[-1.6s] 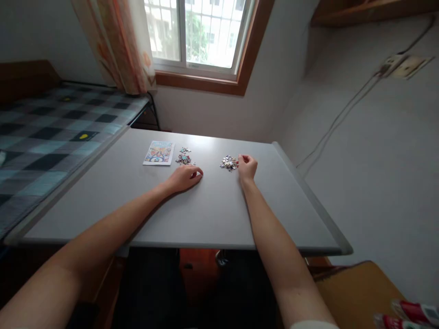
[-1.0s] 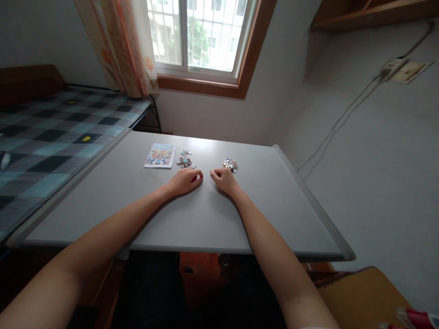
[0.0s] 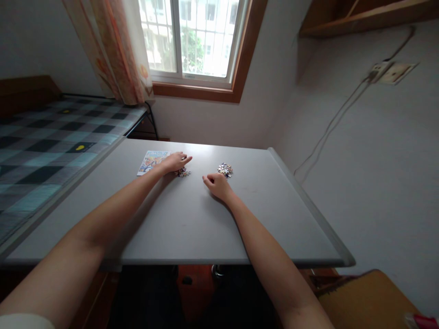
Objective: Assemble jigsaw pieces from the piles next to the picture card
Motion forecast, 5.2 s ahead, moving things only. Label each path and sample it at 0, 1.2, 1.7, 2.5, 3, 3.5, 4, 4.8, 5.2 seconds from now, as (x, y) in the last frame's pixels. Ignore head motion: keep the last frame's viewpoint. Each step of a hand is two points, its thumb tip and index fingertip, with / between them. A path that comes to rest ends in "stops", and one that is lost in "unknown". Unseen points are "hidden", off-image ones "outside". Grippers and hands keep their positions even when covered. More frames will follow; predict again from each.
pile of jigsaw pieces: (182, 170) hidden (187, 168) hidden hidden (187, 161) stops
pile of jigsaw pieces: (225, 170) hidden (214, 166) (213, 163) (213, 162) (213, 162) stops
left hand: (192, 158)/(188, 160) (196, 167)/(193, 164) (195, 173)/(185, 158) (199, 165)/(196, 163) (196, 158)/(195, 158) (196, 163)/(189, 152) (201, 171)/(202, 164) (192, 179)/(192, 174) (177, 167)/(175, 172)
right hand: (204, 177)/(213, 185) (211, 166)/(216, 159) (208, 168)/(217, 156) (208, 163)/(212, 156) (212, 160)/(213, 157) (208, 163)/(212, 155) (209, 164)/(217, 152) (212, 170)/(225, 161) (206, 171)/(206, 174)

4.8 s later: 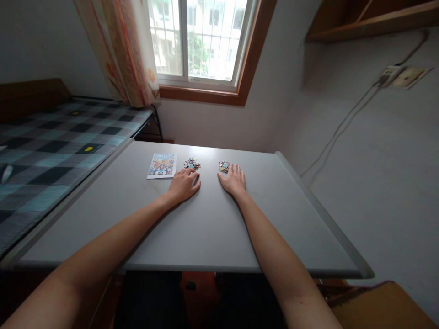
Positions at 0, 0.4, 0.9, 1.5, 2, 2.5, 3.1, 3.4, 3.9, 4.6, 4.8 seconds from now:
left hand: (200, 182)/(200, 177) (185, 170)/(182, 175) (196, 182)/(189, 187) (195, 181)/(189, 187) (196, 181)/(189, 187) (193, 176)/(193, 171) (189, 170)/(187, 164) (187, 174)/(183, 162) (186, 173)/(179, 163) (194, 169)/(192, 165) (194, 169)/(192, 165)
right hand: (219, 174)/(232, 165) (214, 174)/(213, 177) (203, 183)/(206, 186) (228, 175)/(228, 178) (216, 175)/(216, 179) (208, 182)/(208, 183) stops

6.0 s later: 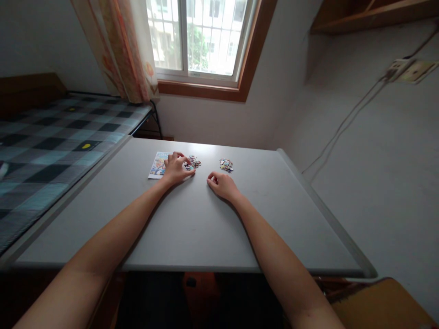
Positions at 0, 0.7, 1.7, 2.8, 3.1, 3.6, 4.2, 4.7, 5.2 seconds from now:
left hand: (193, 170)/(189, 165) (196, 167)/(195, 168) (208, 175)/(207, 175) (206, 174)/(205, 172) (207, 179)/(209, 176) stops
right hand: (209, 181)/(208, 182) (209, 180)/(208, 181) (212, 171)/(209, 175) (212, 173)/(209, 178) (214, 176)/(216, 182) (213, 179)/(210, 176) (216, 177)/(212, 174) stops

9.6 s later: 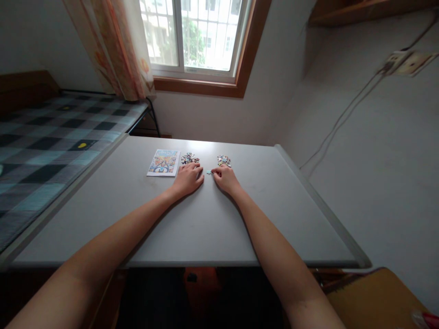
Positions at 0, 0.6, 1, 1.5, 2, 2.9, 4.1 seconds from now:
light blue jigsaw piece: (209, 173) (209, 172) (209, 172) (208, 171) (207, 172) (193, 172) (191, 171)
left hand: (204, 176)/(204, 171) (203, 176)/(204, 170) (206, 178)/(208, 175) (206, 178)/(207, 175) (193, 179)/(194, 176) (186, 178)/(187, 178) (186, 179)/(188, 178)
right hand: (215, 173)/(210, 172) (215, 173)/(211, 172) (215, 173)/(210, 173) (214, 174)/(209, 174) (209, 176)/(207, 173) (192, 183)/(194, 171) (200, 177)/(197, 176)

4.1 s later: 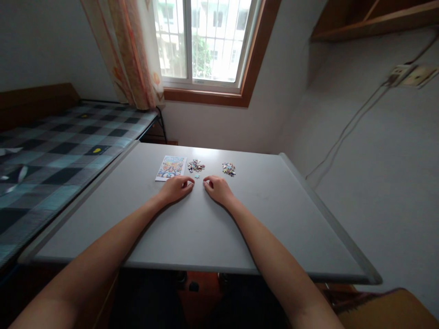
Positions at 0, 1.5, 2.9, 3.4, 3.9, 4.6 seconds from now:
left hand: (192, 185)/(194, 184) (193, 186)/(195, 184) (196, 180)/(194, 171) stops

